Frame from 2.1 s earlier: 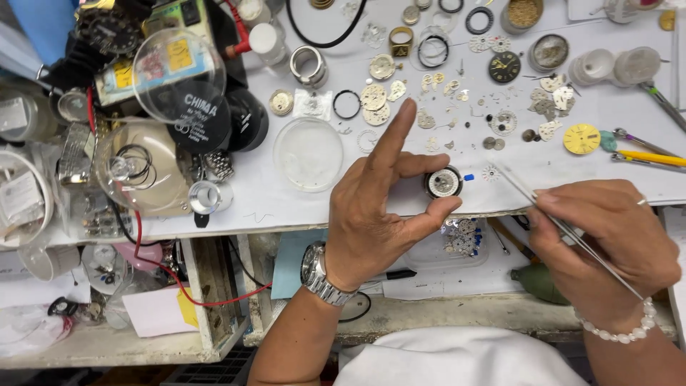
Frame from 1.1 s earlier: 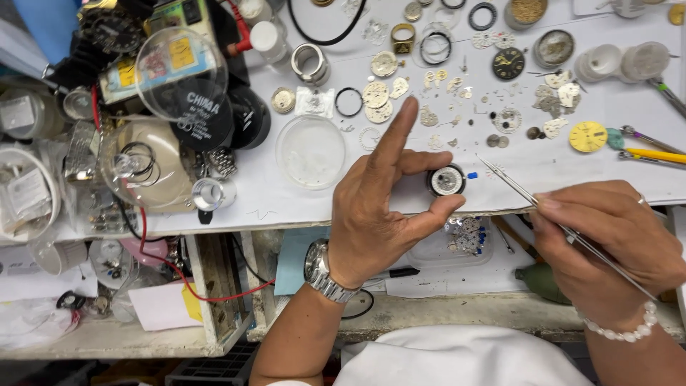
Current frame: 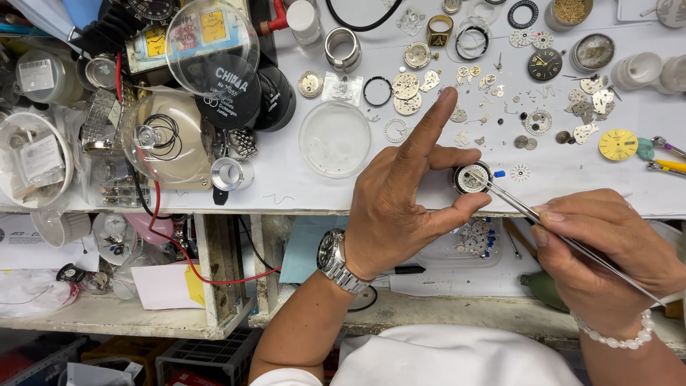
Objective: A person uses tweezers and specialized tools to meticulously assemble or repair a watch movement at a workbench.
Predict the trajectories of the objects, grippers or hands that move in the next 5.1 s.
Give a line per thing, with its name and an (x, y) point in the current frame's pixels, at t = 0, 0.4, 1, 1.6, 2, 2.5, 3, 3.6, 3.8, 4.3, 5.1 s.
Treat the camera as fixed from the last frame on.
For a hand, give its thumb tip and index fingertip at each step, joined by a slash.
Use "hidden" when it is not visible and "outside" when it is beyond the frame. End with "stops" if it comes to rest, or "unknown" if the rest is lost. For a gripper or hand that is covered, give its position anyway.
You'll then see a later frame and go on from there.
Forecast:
steel tweezers: (566, 238) (566, 238) (611, 223) (615, 215) (603, 213) (597, 210) (600, 214) (615, 220) (604, 229) (577, 256) (566, 253)
right hand: (538, 218)/(550, 215) (539, 216)/(550, 217) (577, 202)/(588, 204) (554, 196)/(566, 200) (540, 197)/(554, 199) (535, 200)/(547, 202) (539, 197)/(553, 202) (563, 210)/(577, 203) (572, 232)/(592, 224) (546, 236)/(557, 227) (538, 230)/(549, 225)

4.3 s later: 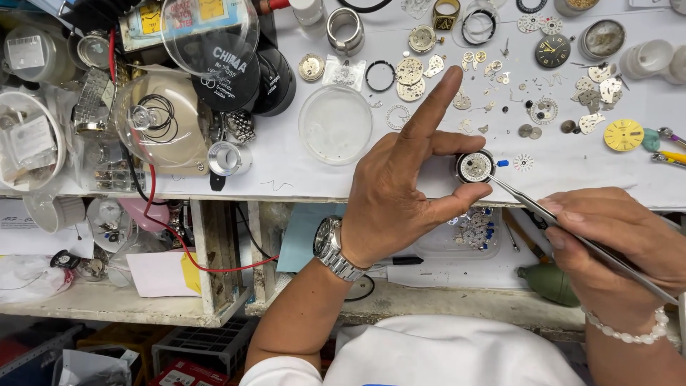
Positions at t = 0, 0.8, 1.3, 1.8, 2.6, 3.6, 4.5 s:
steel tweezers: (584, 242) (574, 238) (572, 237) (568, 233) outside (683, 219) (683, 219)
precision screwdriver with purple band: (675, 137) (675, 137) (675, 137) (675, 137) (675, 137) hidden (524, 150)
watch movement in round black holder: (475, 166) (475, 165) (475, 166) (475, 166) (496, 166) (473, 172) (472, 166)
left hand: (492, 185)/(450, 88) (492, 186)/(449, 88) (491, 185)/(448, 90) (491, 184)/(449, 90) (503, 187)/(490, 150) (489, 189)/(480, 165) (489, 182)/(482, 149)
right hand: (548, 226)/(560, 217) (540, 220)/(552, 215) (540, 220)/(550, 217) (537, 222)/(550, 221) outside unknown

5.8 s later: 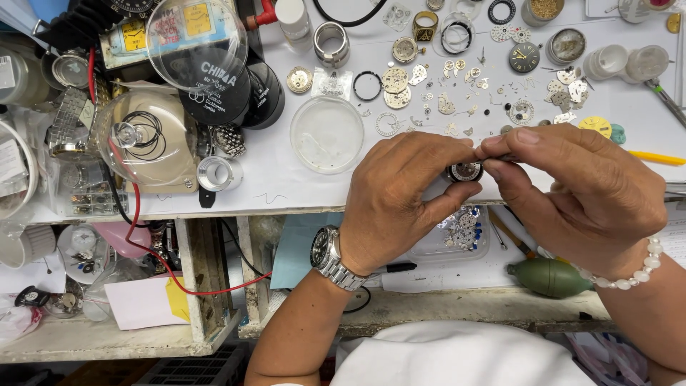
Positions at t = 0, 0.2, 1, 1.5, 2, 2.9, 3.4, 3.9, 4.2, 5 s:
precision screwdriver with purple band: (502, 157) (501, 156) (501, 156) (503, 158) (490, 161) (499, 156) (518, 166) (512, 168) (510, 167) (505, 167)
left hand: (482, 180)/(473, 151) (482, 181)/(473, 150) (482, 181)/(470, 152) (481, 182)/(471, 154) (480, 183)/(471, 155) (480, 180)/(473, 150) (477, 181)/(459, 162) stops
right hand: (489, 158)/(519, 143) (484, 157)/(524, 143) (480, 155)/(527, 141) (500, 155)/(530, 142) (505, 146)/(528, 141) (501, 153)/(527, 145) (524, 165)/(554, 140) (507, 167)/(536, 145) (504, 166)/(532, 143) (499, 168)/(526, 148)

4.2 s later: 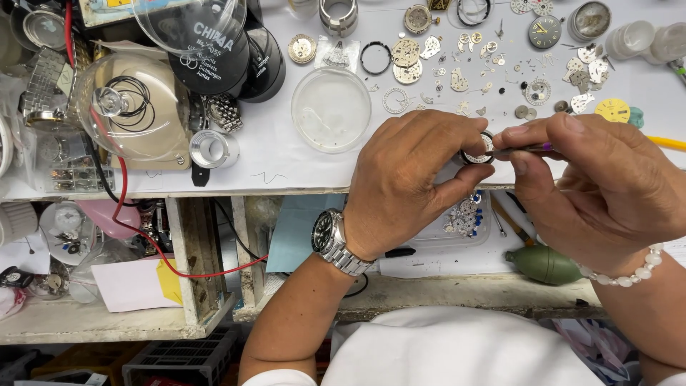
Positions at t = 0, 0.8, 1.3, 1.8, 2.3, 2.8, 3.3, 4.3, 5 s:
precision screwdriver with purple band: (525, 149) (520, 149) (518, 153) (524, 151) (521, 151) (520, 150) (519, 149) (512, 152) (511, 149)
right hand: (521, 147)/(560, 120) (516, 149)/(552, 126) (509, 149)/(553, 132) (521, 150)/(562, 128) (517, 150)/(552, 126) (515, 150)/(551, 126) (511, 145)/(553, 128) (513, 151)/(548, 134) (515, 142)/(547, 128)

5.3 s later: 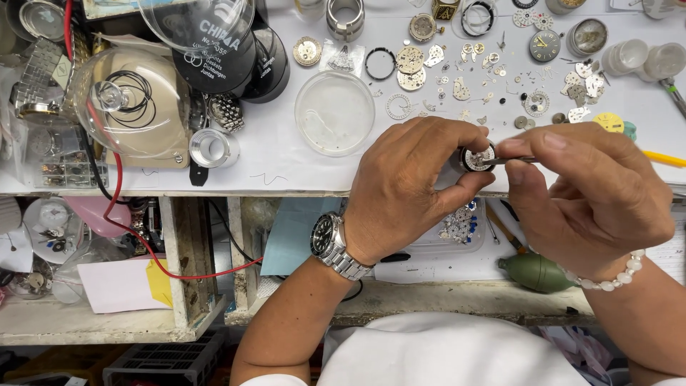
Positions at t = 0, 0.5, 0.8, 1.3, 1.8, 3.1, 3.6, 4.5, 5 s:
precision screwdriver with purple band: (512, 160) (511, 160) (513, 157) (535, 144) (521, 145) (518, 145) stops
right hand: (518, 155)/(549, 144) (516, 157)/(547, 151) (517, 156)/(548, 144) (530, 145)/(586, 113) (519, 144)/(563, 122) (511, 142)/(557, 129) (510, 141)/(557, 124) (514, 140)/(558, 124) (523, 142)/(554, 128)

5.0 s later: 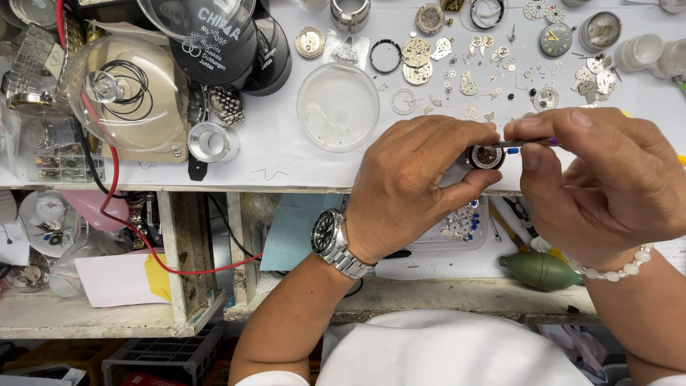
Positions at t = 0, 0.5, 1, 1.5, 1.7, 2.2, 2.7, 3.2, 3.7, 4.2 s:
precision screwdriver with purple band: (525, 143) (525, 139) (523, 140) (522, 140) (521, 139) (620, 154) (621, 165) (563, 146) (552, 149) (549, 145)
watch movement in round black holder: (486, 154) (484, 154) (483, 154) (484, 154) (483, 155) (496, 152) (508, 152) (518, 156) stops
left hand: (498, 168)/(491, 139) (499, 170)/(489, 138) (499, 170)/(490, 138) (498, 168)/(490, 137) (499, 169)/(493, 136) (504, 171)/(498, 95) (512, 177)/(509, 87) (517, 177)/(518, 82) (515, 172)/(511, 83) (518, 172)/(519, 95)
right hand: (534, 139)/(568, 126) (530, 132)/(571, 116) (525, 131)/(563, 123) (528, 137)/(561, 119) (524, 135)/(557, 117) (650, 151)/(623, 144) (599, 171)/(645, 136) (524, 168)/(537, 150) (523, 161)/(530, 152) (528, 163)/(529, 152)

